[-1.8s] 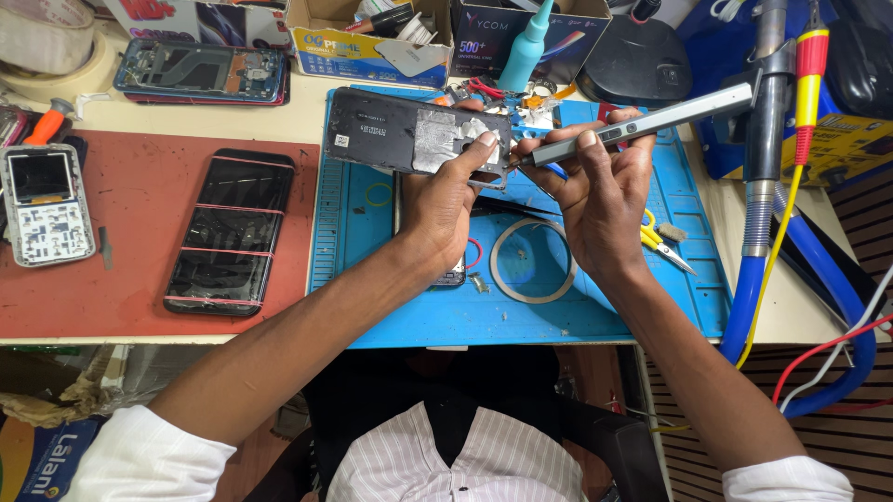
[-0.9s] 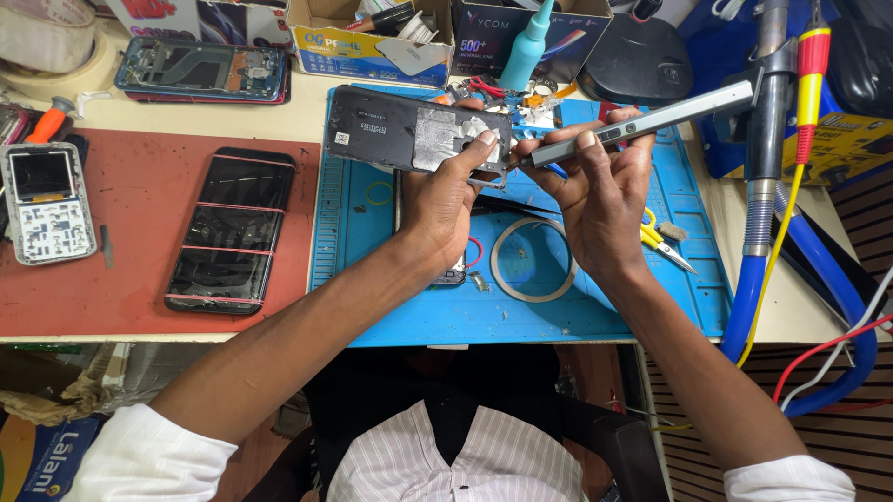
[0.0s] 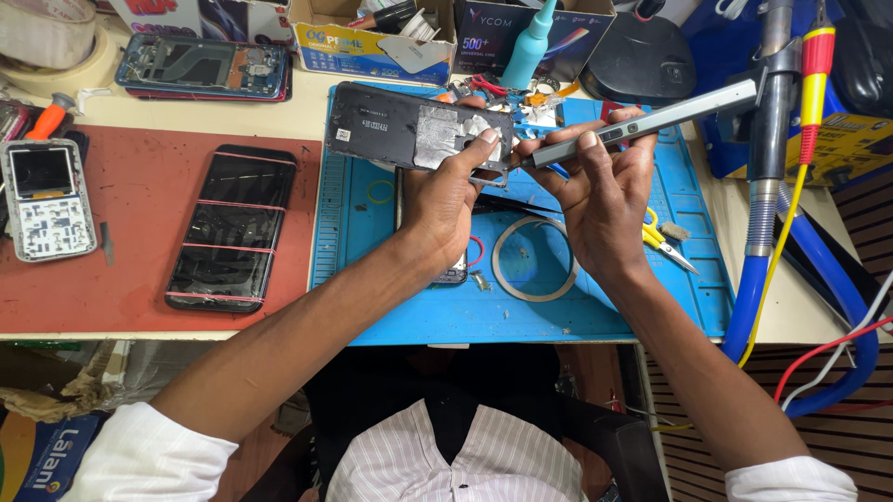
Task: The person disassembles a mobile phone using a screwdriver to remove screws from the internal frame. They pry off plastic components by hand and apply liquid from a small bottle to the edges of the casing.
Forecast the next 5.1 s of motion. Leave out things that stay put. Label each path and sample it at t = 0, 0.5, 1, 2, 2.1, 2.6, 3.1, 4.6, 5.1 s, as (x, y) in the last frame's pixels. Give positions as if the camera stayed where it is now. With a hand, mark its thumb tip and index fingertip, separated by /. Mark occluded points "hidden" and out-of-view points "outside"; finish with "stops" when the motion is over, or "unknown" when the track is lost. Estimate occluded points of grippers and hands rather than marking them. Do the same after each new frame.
dark grey phone back cover: (419, 134) (418, 132) (417, 132) (426, 114) (433, 116) (428, 131) stops
silver pen-style electric screwdriver: (638, 125) (637, 124) (637, 124) (638, 121) (643, 120) (651, 119) stops
left hand: (494, 137)/(474, 108) (493, 139)/(475, 108) (494, 137)/(476, 105) (522, 166)/(479, 66) (528, 173)/(491, 61) (524, 168)/(491, 79) (523, 169)/(490, 79) (517, 169)/(482, 80) (518, 167)/(481, 81)
right hand: (591, 135)/(609, 117) (590, 135)/(609, 119) (589, 134)/(608, 120) (615, 117)/(619, 98) (622, 116)/(627, 94) (615, 119)/(626, 109) (618, 120)/(633, 108) (613, 120)/(626, 115) (611, 121)/(625, 116)

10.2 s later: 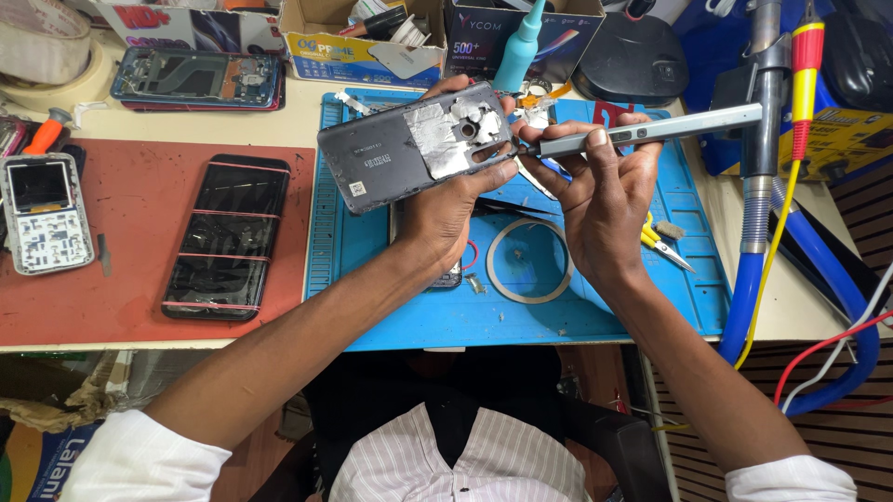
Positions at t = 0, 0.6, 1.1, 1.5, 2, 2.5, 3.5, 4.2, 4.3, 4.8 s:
dark grey phone back cover: (413, 146) (423, 150) (515, 166) (495, 210) (493, 215) (493, 215) (489, 215) (497, 201) (496, 201) (484, 217)
silver pen-style electric screwdriver: (642, 132) (628, 129) (659, 119) (664, 108) (680, 109) (668, 109) (658, 112) (670, 103) (675, 100) (645, 114)
left hand: (512, 169)/(467, 82) (518, 160)/(475, 74) (487, 131)/(516, 69) (515, 138)/(527, 120) (505, 133)/(523, 124) (514, 141)/(524, 124) (510, 147)/(524, 127) (517, 125)/(533, 105) (517, 121)/(533, 104) (501, 137)/(523, 127)
right hand: (600, 130)/(614, 128) (601, 127)/(602, 118) (639, 108)/(637, 104) (622, 113)/(639, 95) (635, 111)/(654, 93) (623, 113)/(642, 95) (615, 115)/(630, 102) (629, 103)/(643, 91) (631, 100)/(647, 85) (601, 118)/(618, 101)

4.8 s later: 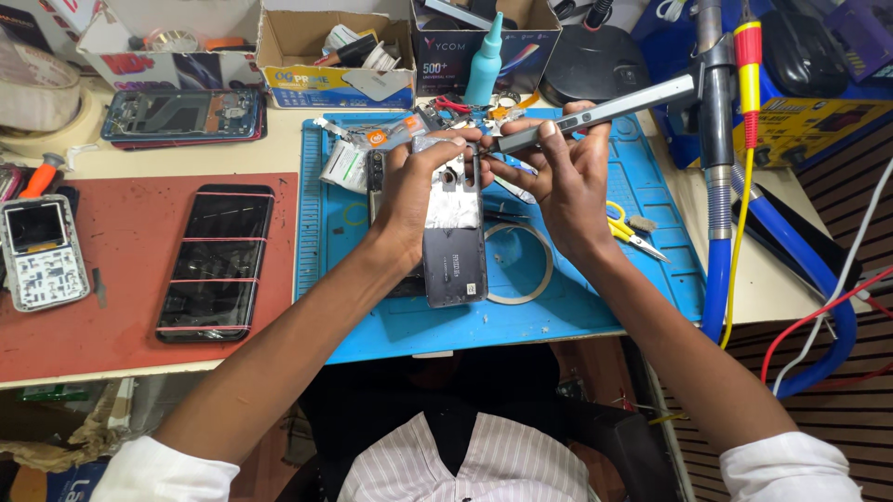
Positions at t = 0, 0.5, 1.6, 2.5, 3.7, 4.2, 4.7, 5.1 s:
left hand: (459, 147)/(479, 137) (456, 141)/(479, 135) (454, 144)/(476, 138) (450, 143)/(471, 137) (447, 145)/(472, 140) stops
right hand: (550, 124)/(565, 108) (559, 119)/(574, 102) (547, 125)/(565, 111) (549, 125)/(565, 112) (546, 128)/(563, 116) (544, 129)/(562, 115) (541, 129)/(555, 119) (540, 129)/(552, 121)

